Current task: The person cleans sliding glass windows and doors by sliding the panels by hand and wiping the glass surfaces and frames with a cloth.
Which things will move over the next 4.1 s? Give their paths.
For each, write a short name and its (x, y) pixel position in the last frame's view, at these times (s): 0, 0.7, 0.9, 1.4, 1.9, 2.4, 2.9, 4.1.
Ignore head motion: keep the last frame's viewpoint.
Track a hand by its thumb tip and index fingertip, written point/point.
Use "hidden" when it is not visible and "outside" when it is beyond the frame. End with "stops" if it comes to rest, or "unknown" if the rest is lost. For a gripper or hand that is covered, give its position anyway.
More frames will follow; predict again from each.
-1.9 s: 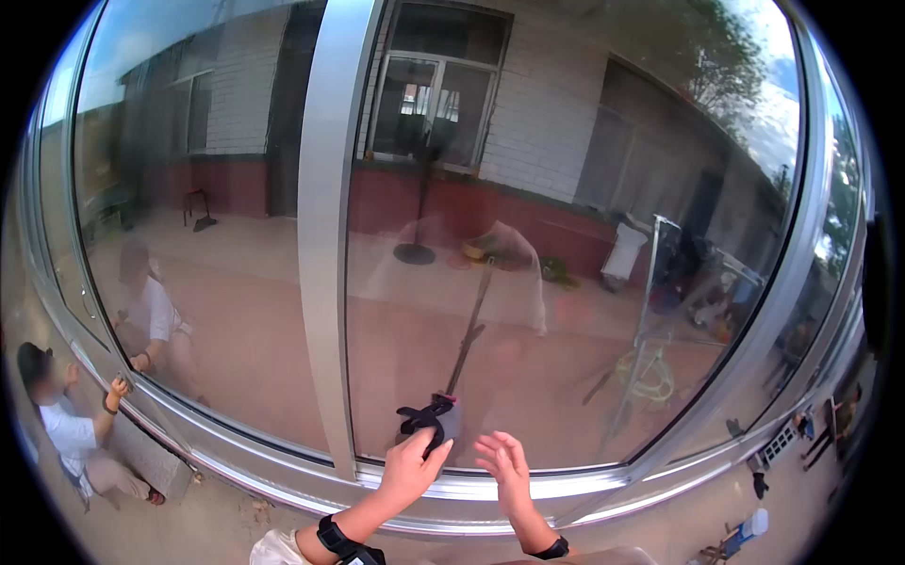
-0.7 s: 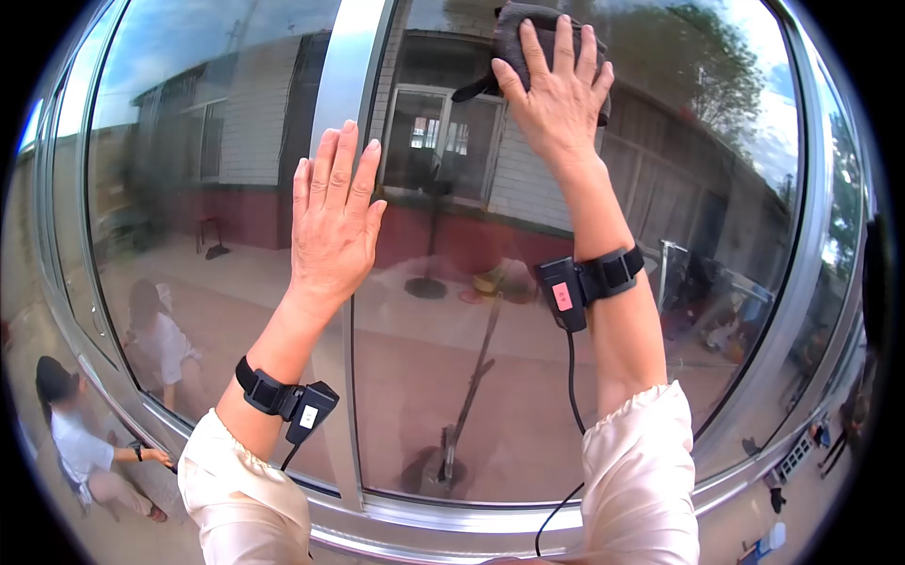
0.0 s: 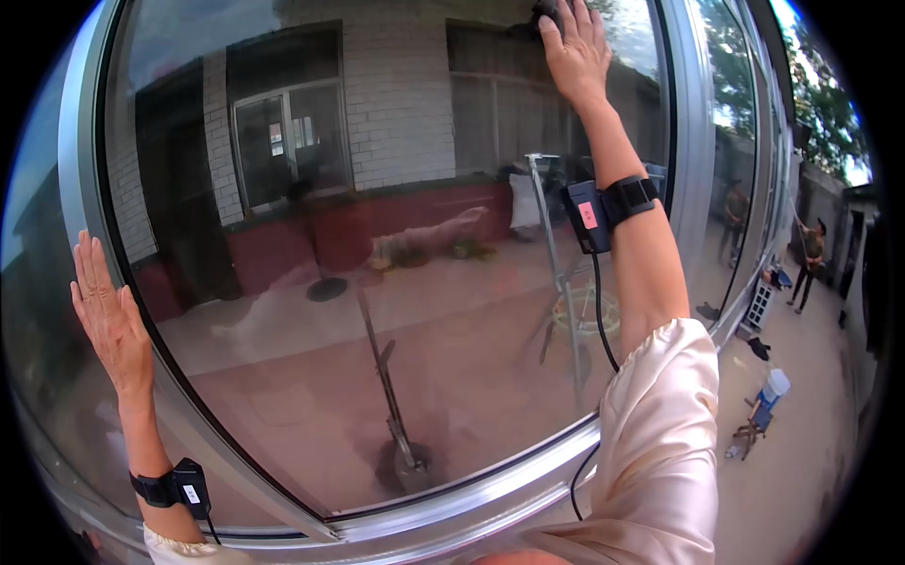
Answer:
dark gray cleaning cloth: (552, 14) (626, 73) (477, 4) (143, 192) outside (658, 78) outside hidden
right hand: (544, 26)/(565, 1) (614, 85)/(632, 70) (463, 34)/outside (136, 253)/(114, 206) outside (654, 91)/(669, 80) (352, 24)/outside outside

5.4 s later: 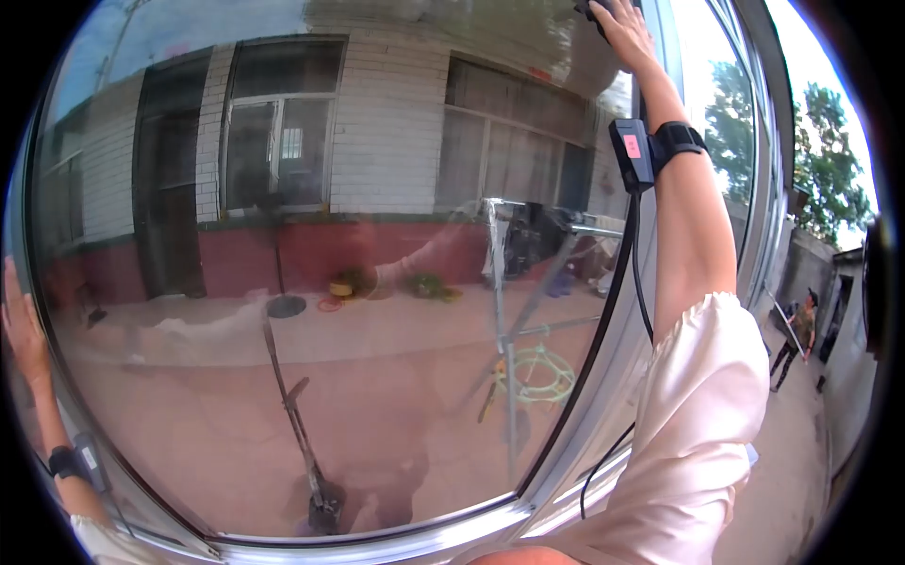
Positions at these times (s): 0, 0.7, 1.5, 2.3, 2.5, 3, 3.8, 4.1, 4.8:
dark gray cleaning cloth: (594, 11) (468, 388) (344, 459) (97, 318) (158, 461) hidden (135, 456) (93, 122) hidden
right hand: (592, 7)/outside (493, 397)/(455, 394) (376, 476)/(320, 473) (122, 370)/(79, 330) (181, 482)/(144, 470) unknown

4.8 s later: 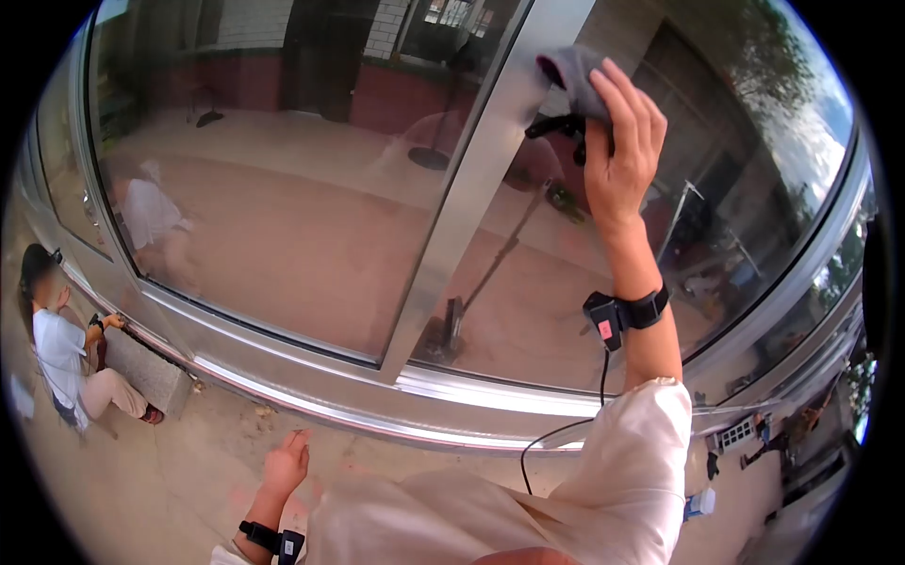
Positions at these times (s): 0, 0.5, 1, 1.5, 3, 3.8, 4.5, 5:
dark gray cleaning cloth: (574, 88) (438, 240) (434, 366) hidden hidden (464, 361) (507, 345) (540, 349)
left hand: (305, 450)/(309, 433) (315, 456)/(320, 440) (334, 448)/(340, 431) (335, 450)/(343, 433) unknown
right hand: (596, 113)/(598, 78) (437, 273)/(427, 246) (449, 367)/(442, 351) (473, 229)/(478, 203) unknown

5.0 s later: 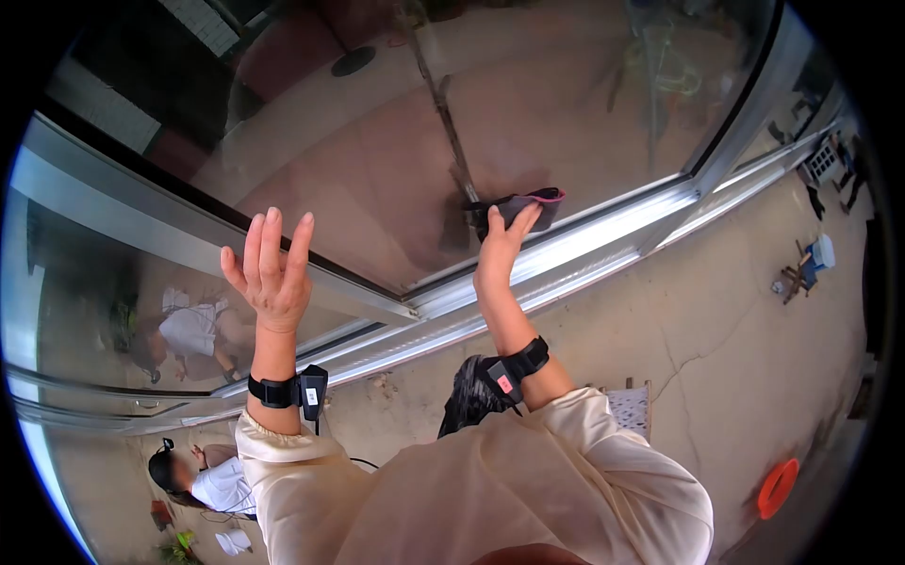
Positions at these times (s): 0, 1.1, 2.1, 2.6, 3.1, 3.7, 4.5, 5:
dark gray cleaning cloth: (520, 212) (533, 228) (583, 220) outside (576, 223) outside (645, 162) (716, 24)
left hand: (269, 249)/(306, 215) (273, 248)/(310, 218) (286, 241)/(306, 220) stops
right hand: (495, 207)/(535, 200) (523, 218)/(547, 216) (584, 205)/(591, 210) outside (576, 213)/(594, 211) outside (641, 151)/(647, 152) (710, 24)/(728, 17)

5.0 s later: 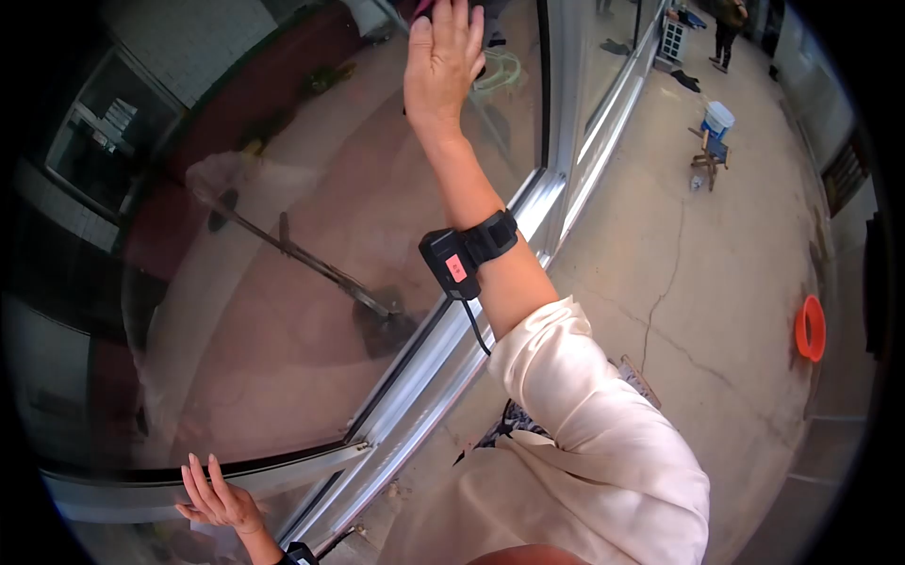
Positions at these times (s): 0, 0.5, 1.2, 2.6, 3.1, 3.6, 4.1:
dark gray cleaning cloth: (431, 21) (517, 195) (520, 39) (537, 82) (469, 263) (471, 192) (370, 387)
right hand: (421, 30)/outside (511, 180)/(517, 177) (523, 9)/outside (521, 91)/(535, 78) (452, 261)/(470, 252) (444, 204)/(470, 180) (352, 394)/(374, 365)

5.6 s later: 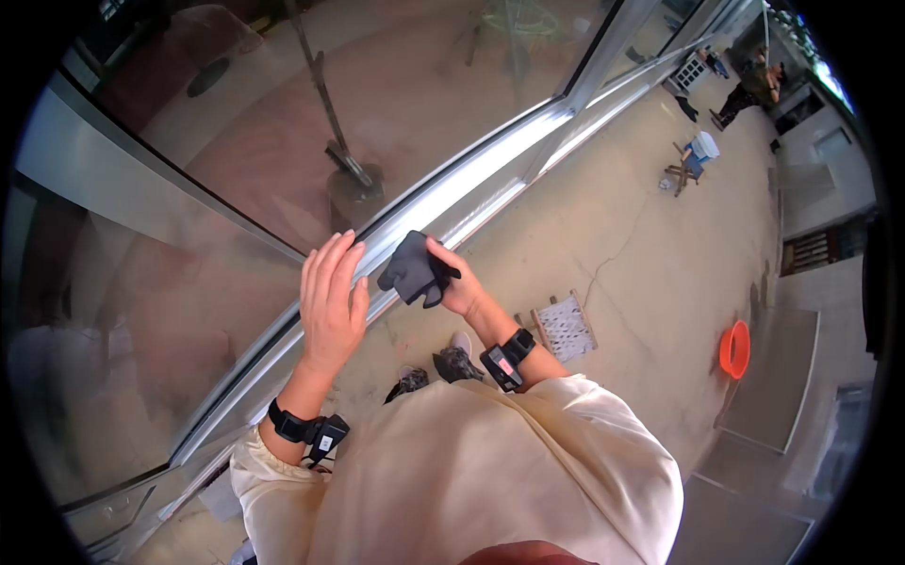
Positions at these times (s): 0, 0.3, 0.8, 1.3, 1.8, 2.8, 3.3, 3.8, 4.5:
dark gray cleaning cloth: (416, 270) (439, 293) (506, 224) (565, 105) (550, 119) (413, 220) (440, 215) (432, 204) (347, 270)
left hand: (365, 279)/(361, 249) (414, 281)/(428, 278) (500, 234)/(493, 216) (420, 291)/(409, 289) (402, 293)/(393, 289) (392, 272)/(386, 266) (435, 223)/(433, 222) (393, 306)/(389, 293) (349, 375)/(346, 365)
right hand: (429, 241)/(408, 245) (451, 278)/(443, 272) (513, 211)/(505, 209) (563, 96)/(571, 100) (551, 110)/(555, 114) (413, 209)/(416, 205) (455, 197)/(443, 195) (433, 190)/(436, 197) (347, 251)/(346, 260)

